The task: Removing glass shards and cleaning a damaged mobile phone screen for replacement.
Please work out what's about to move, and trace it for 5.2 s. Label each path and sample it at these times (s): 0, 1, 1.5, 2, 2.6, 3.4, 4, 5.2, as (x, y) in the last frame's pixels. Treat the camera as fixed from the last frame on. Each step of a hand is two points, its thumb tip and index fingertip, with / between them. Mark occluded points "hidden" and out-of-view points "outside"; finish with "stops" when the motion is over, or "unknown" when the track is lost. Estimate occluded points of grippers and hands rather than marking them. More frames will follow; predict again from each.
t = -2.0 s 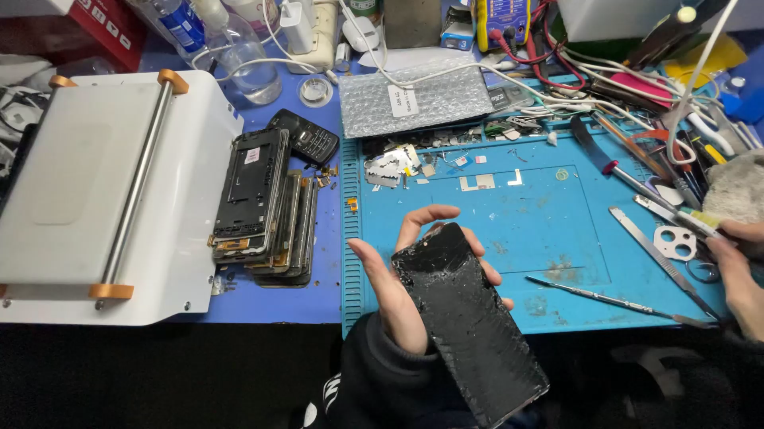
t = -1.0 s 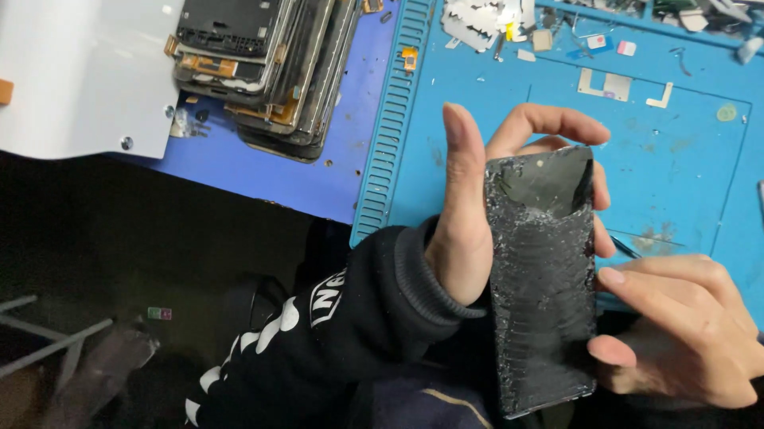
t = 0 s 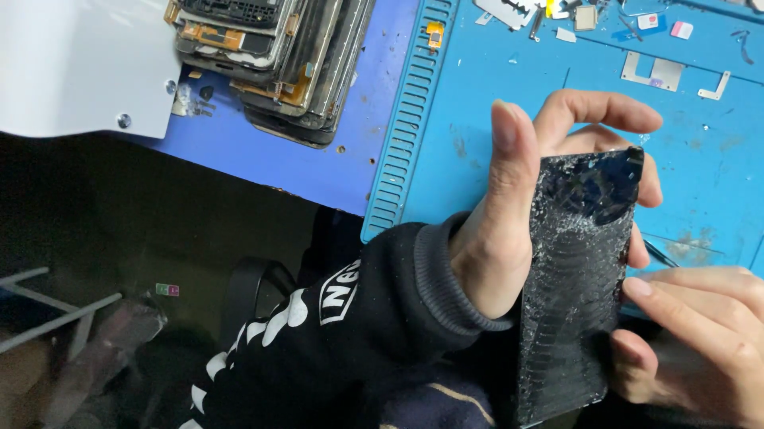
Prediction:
cracked black phone screen: (578, 284) (591, 279) (657, 283) (662, 291) (701, 279) (650, 298) (642, 351) (647, 387)
left hand: (482, 108)/(630, 147) (493, 105)/(636, 178) (611, 136)/(623, 152) (639, 191)/(607, 194) (663, 176)/(648, 181) (653, 181)/(629, 188) (627, 225)/(613, 166) (628, 264)/(627, 287)
right hand: (602, 322)/(643, 289) (627, 333)/(676, 295) (718, 336)/(757, 324) (692, 337)/(744, 340) (734, 318)/outside (707, 268)/(744, 216) (721, 320)/(731, 258) (679, 329)/(678, 271)

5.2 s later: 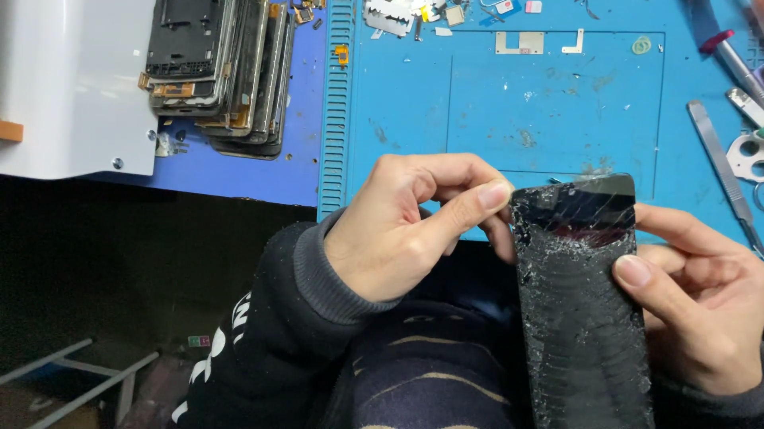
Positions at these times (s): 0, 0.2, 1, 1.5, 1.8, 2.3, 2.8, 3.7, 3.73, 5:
cracked black phone screen: (581, 312) (584, 311) (580, 308) (577, 310) (592, 304) (585, 305) (578, 302) (568, 294) (568, 294) (556, 283)
left hand: (498, 193)/(515, 217) (495, 183)/(512, 218) (511, 186)/(509, 213) (505, 187)/(507, 212) (494, 179)/(490, 203) (482, 184)/(454, 187) (427, 158)/(424, 154) (427, 159)/(440, 111) (431, 162)/(442, 118) (526, 208)/(532, 202)
right hand: (622, 264)/(617, 214) (624, 263)/(620, 216) (618, 258)/(615, 212) (619, 262)/(615, 212) (630, 257)/(624, 202) (627, 258)/(620, 204) (621, 254)/(619, 210) (616, 245)/(610, 196) (616, 245)/(610, 196) (616, 246)/(600, 207)

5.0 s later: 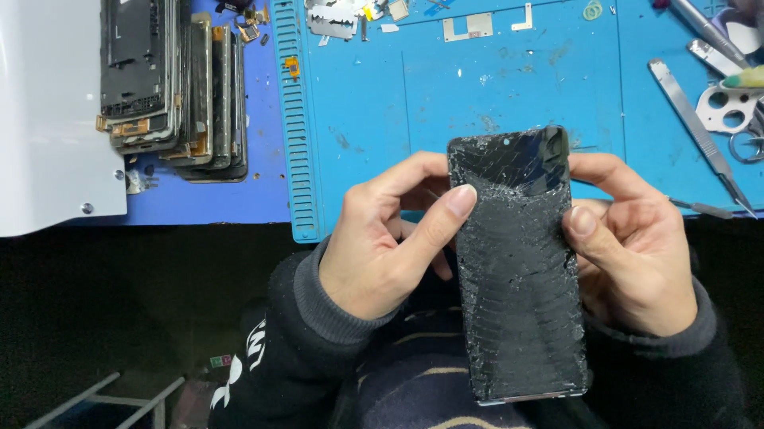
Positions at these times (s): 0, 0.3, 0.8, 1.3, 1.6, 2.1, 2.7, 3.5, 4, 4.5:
cracked black phone screen: (518, 265) (516, 265) (511, 265) (484, 272) (476, 266) (433, 226) (433, 216) (434, 217) (433, 200) (429, 192)
metal scalpel: (700, 135) (700, 135) (700, 135) (700, 135) (700, 135) (700, 135) (747, 109) (647, 137) (619, 139) (606, 143)
left hand: (465, 196)/(477, 187) (466, 198)/(478, 189) (453, 195)/(473, 197) (389, 164)/(526, 153) (380, 155)/(538, 161) (309, 122)/(480, 99) (305, 95)/(484, 82) (330, 101)/(456, 72) (346, 96)/(469, 90) (328, 80)/(457, 79)
right hand: (578, 217)/(561, 177) (577, 215)/(556, 168) (573, 215)/(547, 168) (546, 228)/(527, 189) (560, 226)/(516, 196) (729, 162)/outside (746, 148)/outside (622, 139)/(651, 116) (648, 129)/(646, 127) (589, 137)/(606, 146)

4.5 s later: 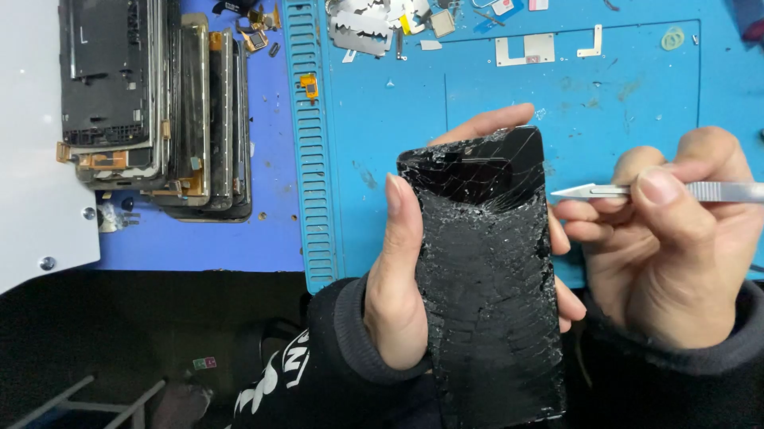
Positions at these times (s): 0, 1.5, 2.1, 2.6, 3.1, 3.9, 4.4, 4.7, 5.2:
cracked black phone screen: (486, 276) (482, 277) (494, 270) (505, 273) (504, 280) (504, 285) (503, 288) (508, 289) (516, 289)
metal scalpel: (674, 192) (674, 190) (679, 192) (683, 187) (687, 184) (680, 180) (676, 179) (680, 183) (690, 179)
left hand: (368, 146)/(512, 114) (359, 141)/(515, 112) (380, 195)/(520, 127) (426, 232)/(534, 146) (421, 204)/(534, 140) (409, 194)/(523, 138) (400, 181)/(525, 136) (398, 180)/(520, 129) (404, 186)/(527, 122)
right hand: (654, 182)/(674, 194) (648, 179)/(670, 190) (648, 180)/(674, 191) (652, 180)/(673, 191) (657, 179)/(676, 189) (652, 167)/(668, 175) (646, 161)/(659, 174) (646, 173)/(665, 182) (667, 157)/(676, 177)

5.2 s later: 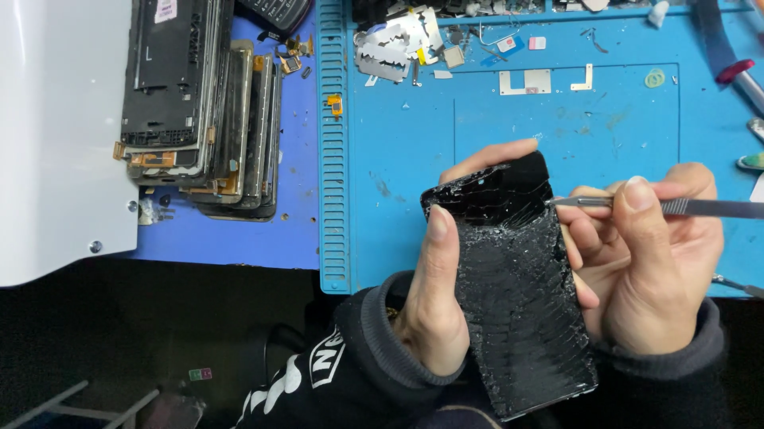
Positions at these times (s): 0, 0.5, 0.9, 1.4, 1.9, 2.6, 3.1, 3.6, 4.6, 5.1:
cracked black phone screen: (516, 284) (507, 275) (511, 275) (532, 291) (534, 277) (534, 279) (527, 280) (522, 280) (526, 296) (513, 273)
metal scalpel: (663, 206) (664, 189) (671, 187) (685, 192) (689, 187) (685, 188) (680, 185) (680, 185) (716, 176) (683, 181)
left hand: (429, 194)/(525, 152) (412, 188)/(509, 126) (411, 181)/(513, 121) (428, 197)/(535, 131) (444, 188)/(533, 140) (460, 182)/(536, 141) (443, 176)/(534, 143) (442, 176)/(533, 157) (455, 211)/(535, 180) (418, 182)/(513, 150)
right hand: (642, 186)/(651, 205) (634, 169)/(642, 176) (638, 166)/(639, 176) (654, 171)/(662, 171) (657, 165)/(663, 177) (651, 165)/(660, 175) (633, 166)/(649, 176) (627, 168)/(645, 181) (688, 152)/(694, 158) (635, 162)/(649, 174)

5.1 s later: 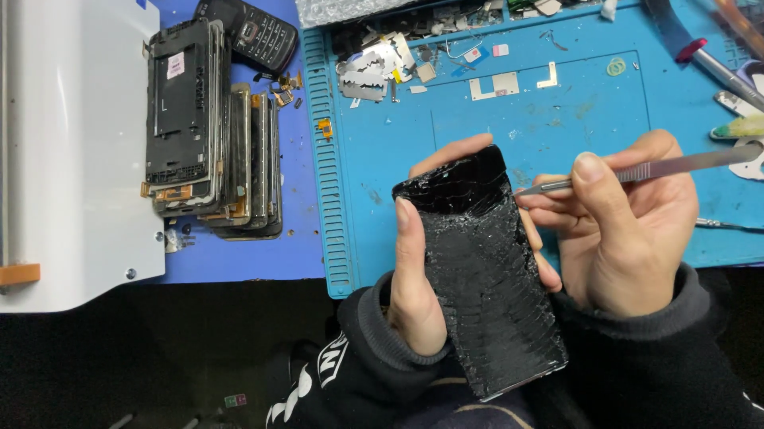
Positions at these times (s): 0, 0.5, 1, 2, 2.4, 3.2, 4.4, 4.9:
cracked black phone screen: (482, 272) (488, 269) (487, 275) (489, 286) (478, 272) (476, 280) (480, 279) (472, 273)
metal scalpel: (639, 173) (635, 173) (633, 171) (652, 173) (636, 174) (633, 171) (640, 177) (676, 184)
left hand: (386, 198)/(472, 162) (404, 213)/(484, 159) (407, 203)/(490, 163) (417, 204)/(497, 176) (384, 188)/(471, 157) (391, 187)/(491, 165) (402, 190)/(492, 168) (384, 185)/(474, 152)
right hand: (591, 161)/(610, 170) (596, 159)/(612, 166) (591, 158)/(603, 168) (620, 146)/(625, 160) (599, 159)/(616, 167) (591, 160)/(608, 165) (605, 157)/(619, 166) (665, 171)/(685, 164)

